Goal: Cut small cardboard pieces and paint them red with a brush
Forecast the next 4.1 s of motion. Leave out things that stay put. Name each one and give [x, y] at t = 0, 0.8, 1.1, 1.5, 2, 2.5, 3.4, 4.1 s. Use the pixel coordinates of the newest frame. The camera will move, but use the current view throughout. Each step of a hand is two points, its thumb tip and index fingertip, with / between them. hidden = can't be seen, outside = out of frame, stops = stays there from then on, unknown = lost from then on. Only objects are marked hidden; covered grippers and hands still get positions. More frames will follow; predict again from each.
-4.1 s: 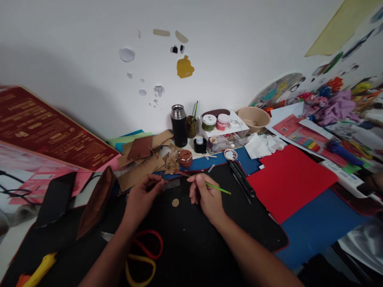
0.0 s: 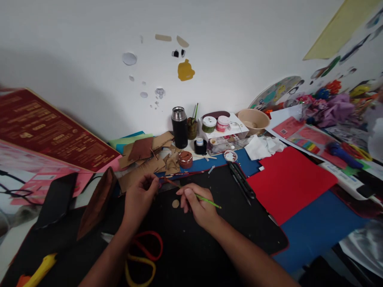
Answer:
left hand: [159, 177]/[157, 180] [160, 180]/[158, 182] [161, 182]/[159, 182] [160, 182]/[159, 183] [156, 179]/[154, 180] [154, 176]/[152, 180] [157, 175]/[151, 186] [153, 174]/[151, 181]

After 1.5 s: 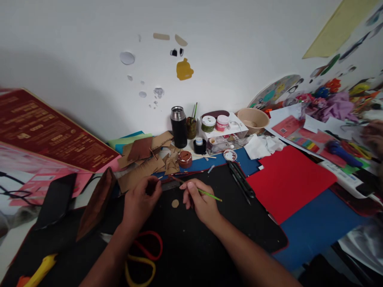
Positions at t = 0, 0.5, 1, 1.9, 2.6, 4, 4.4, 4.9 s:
green paintbrush with red-stained tip: [198, 190] [198, 191] [196, 193] [194, 197] [199, 191] [202, 187] stops
small thin cardboard strip: [161, 179] [159, 179] [156, 181] [157, 180] [156, 179] [166, 184] [167, 184] [158, 179]
left hand: [159, 182]/[158, 183] [155, 179]/[153, 180] [153, 176]/[151, 180] [156, 175]/[150, 186] [152, 174]/[150, 181] [161, 190]/[164, 187] [162, 190]/[164, 188] [152, 178]/[150, 180]
right hand: [188, 182]/[179, 189] [188, 183]/[179, 190] [187, 185]/[178, 192] [183, 190]/[174, 196] [188, 184]/[179, 190] [192, 178]/[182, 187] stops

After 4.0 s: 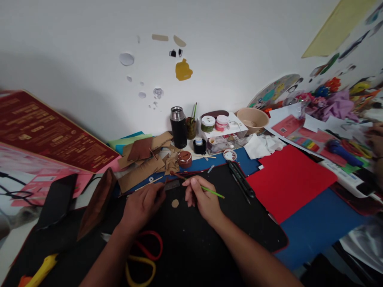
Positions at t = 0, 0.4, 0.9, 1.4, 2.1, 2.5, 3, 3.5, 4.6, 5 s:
green paintbrush with red-stained tip: [202, 187] [200, 186] [199, 186] [191, 195] [195, 192] [195, 191] [192, 192] [190, 194] [196, 189] [196, 189]
small thin cardboard strip: [166, 184] [167, 184] [158, 179] [157, 179] [159, 178] [161, 178] [161, 178] [156, 180] [154, 161] [153, 155]
left hand: [161, 190]/[164, 187] [162, 190]/[164, 188] [152, 178]/[150, 180] [154, 175]/[153, 181] [155, 178]/[153, 179] [157, 181]/[156, 182] [156, 179]/[154, 180] [152, 177]/[151, 179] unknown
right hand: [191, 178]/[182, 186] [190, 177]/[182, 185] [188, 179]/[181, 187] [180, 189]/[172, 198] [186, 183]/[178, 191] [185, 184]/[177, 191] [183, 185]/[176, 192] [179, 188]/[173, 197] [186, 181]/[179, 190] [187, 182]/[179, 190]

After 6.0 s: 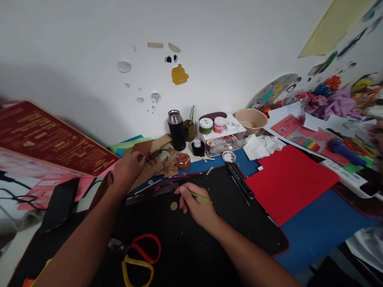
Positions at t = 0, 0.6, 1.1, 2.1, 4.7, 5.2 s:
left hand: [145, 157]/[143, 158] [142, 155]/[140, 159] [136, 179]/[140, 184] unknown

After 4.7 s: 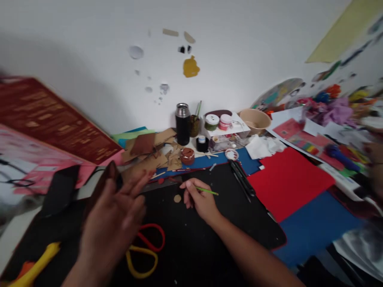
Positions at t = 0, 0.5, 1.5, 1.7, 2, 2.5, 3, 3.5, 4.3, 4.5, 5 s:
green paintbrush with red-stained tip: [199, 188] [197, 188] [207, 146] [207, 148] [211, 150] [209, 150] [208, 151] [207, 150] [199, 147] [201, 149] [201, 145]
left hand: [122, 179]/[140, 172] [138, 179]/[134, 188] [141, 184]/[137, 201] [140, 182]/[138, 200] [137, 182]/[137, 196] [140, 185]/[142, 188] [141, 181]/[145, 184] [143, 183]/[147, 185] [147, 183]/[149, 186] stops
right hand: [186, 181]/[181, 189] [186, 180]/[181, 189] [198, 139]/[194, 148] [206, 138]/[199, 148] [208, 139]/[200, 149] [203, 140]/[195, 148] [204, 141]/[197, 149] [202, 140]/[196, 149] [190, 140]/[188, 150] [192, 143]/[191, 147] [202, 158]/[199, 160]

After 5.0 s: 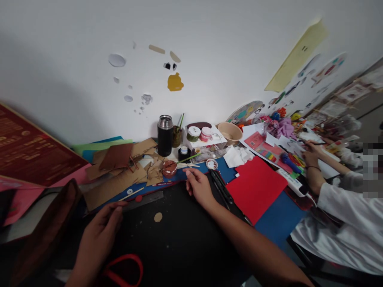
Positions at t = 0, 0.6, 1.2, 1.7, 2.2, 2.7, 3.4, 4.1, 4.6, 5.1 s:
left hand: [126, 206]/[125, 207] [127, 202]/[128, 205] [146, 202]/[146, 205] [145, 200]/[148, 204] [143, 200]/[145, 204] [144, 200]/[145, 205] [144, 199]/[145, 205] [145, 201]/[147, 207] [146, 202]/[151, 208] [140, 201]/[146, 207]
right hand: [186, 171]/[182, 173] [188, 181]/[182, 185] [188, 181]/[182, 186] [188, 180]/[182, 185] [190, 175]/[185, 180] [203, 159]/[199, 163] [194, 168]/[191, 172] [187, 121]/[188, 124] [178, 115]/[184, 118] [174, 120]/[177, 122]

